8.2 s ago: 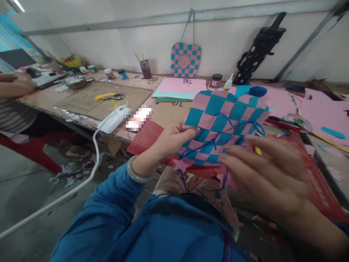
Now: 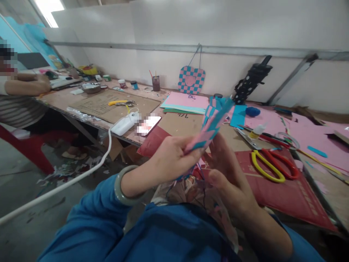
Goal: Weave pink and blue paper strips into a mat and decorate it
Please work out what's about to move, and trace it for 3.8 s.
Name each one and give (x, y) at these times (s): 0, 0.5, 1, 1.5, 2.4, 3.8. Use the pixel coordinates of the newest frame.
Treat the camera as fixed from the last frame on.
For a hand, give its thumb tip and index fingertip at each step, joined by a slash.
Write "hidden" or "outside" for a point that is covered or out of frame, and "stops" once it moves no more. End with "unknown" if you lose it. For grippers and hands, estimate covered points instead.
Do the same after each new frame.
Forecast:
pink and blue woven paper mat with face cutout, yarn and stars: (213, 127) (237, 151) (236, 152) (229, 150) (225, 149) (214, 148)
left hand: (207, 151)/(208, 151) (245, 172)/(242, 159) (196, 122)/(201, 123) (203, 134)/(204, 134) (202, 135)/(201, 137) (201, 135)/(200, 136)

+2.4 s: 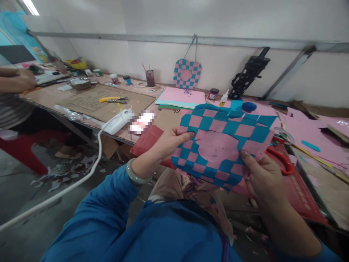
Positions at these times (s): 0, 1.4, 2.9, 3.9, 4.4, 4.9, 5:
pink and blue woven paper mat with face cutout, yarn and stars: (221, 147) (210, 144) (211, 144) (210, 141) (209, 144) stops
left hand: (196, 134)/(196, 135) (197, 132)/(195, 134) (202, 126)/(198, 118) (195, 121)/(196, 121) (201, 137)/(202, 133) (201, 145)/(201, 139) (201, 145)/(201, 139)
right hand: (240, 151)/(240, 142) (224, 141)/(222, 137) (223, 141)/(224, 137) (224, 140)/(224, 138) unknown

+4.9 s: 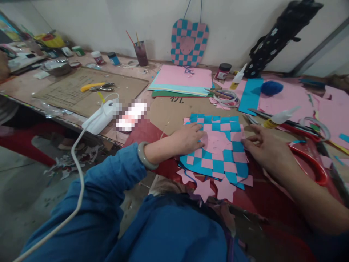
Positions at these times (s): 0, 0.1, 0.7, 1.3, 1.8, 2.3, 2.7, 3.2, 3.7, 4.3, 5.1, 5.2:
right hand: (242, 138)/(247, 129) (244, 137)/(244, 129) (222, 145)/(219, 136) (208, 146)/(206, 133) (209, 139)/(206, 128) (215, 131)/(208, 122) (222, 128)/(217, 119) (221, 166)/(215, 156) (232, 172)/(224, 159) (274, 177)/(265, 168) (222, 162)/(219, 157) (223, 162)/(220, 157)

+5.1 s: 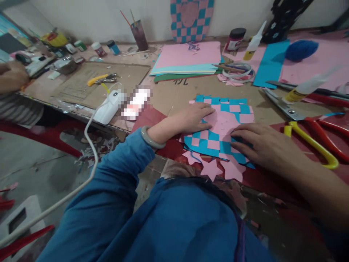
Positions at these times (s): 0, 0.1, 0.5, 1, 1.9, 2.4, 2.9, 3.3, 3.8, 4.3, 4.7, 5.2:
left hand: (210, 126)/(214, 113) (209, 125)/(215, 111) (206, 116)/(211, 107) (209, 137)/(211, 134) (209, 136)/(210, 132) (209, 137)/(209, 132) (207, 132)/(212, 119) (211, 160)/(216, 154) (210, 183)/(219, 179) (175, 143)/(178, 129) (175, 132)/(177, 118) (179, 123)/(180, 114)
right hand: (231, 142)/(228, 138) (232, 142)/(229, 138) (231, 142)/(229, 138) (231, 141)/(229, 137) (326, 156)/(298, 157) outside (275, 127)/(254, 124) (234, 157)/(233, 164) (226, 177)/(220, 184) (248, 164)/(239, 159) (214, 157)/(209, 148) (195, 148)/(194, 144)

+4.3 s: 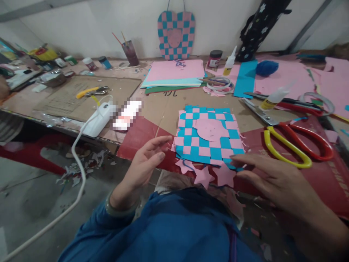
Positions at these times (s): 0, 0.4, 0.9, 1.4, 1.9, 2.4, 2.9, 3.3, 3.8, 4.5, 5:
left hand: (166, 152)/(169, 138) (166, 141)/(167, 128) (169, 132)/(171, 124) (168, 136)/(169, 126) (171, 133)/(169, 125) (179, 137)/(175, 122) (177, 140)/(178, 122) (179, 138)/(178, 122) (191, 175)/(189, 166) (188, 181)/(186, 171) (189, 180)/(188, 176)
right hand: (236, 169)/(228, 165) (205, 165)/(200, 156) (187, 157)/(186, 152) (187, 157)/(185, 152) (188, 156)/(187, 152) (187, 155)/(188, 150) (184, 161)/(186, 147) (189, 148)/(193, 150) (191, 145)/(195, 150) (190, 145)/(195, 151) (189, 153)/(194, 152)

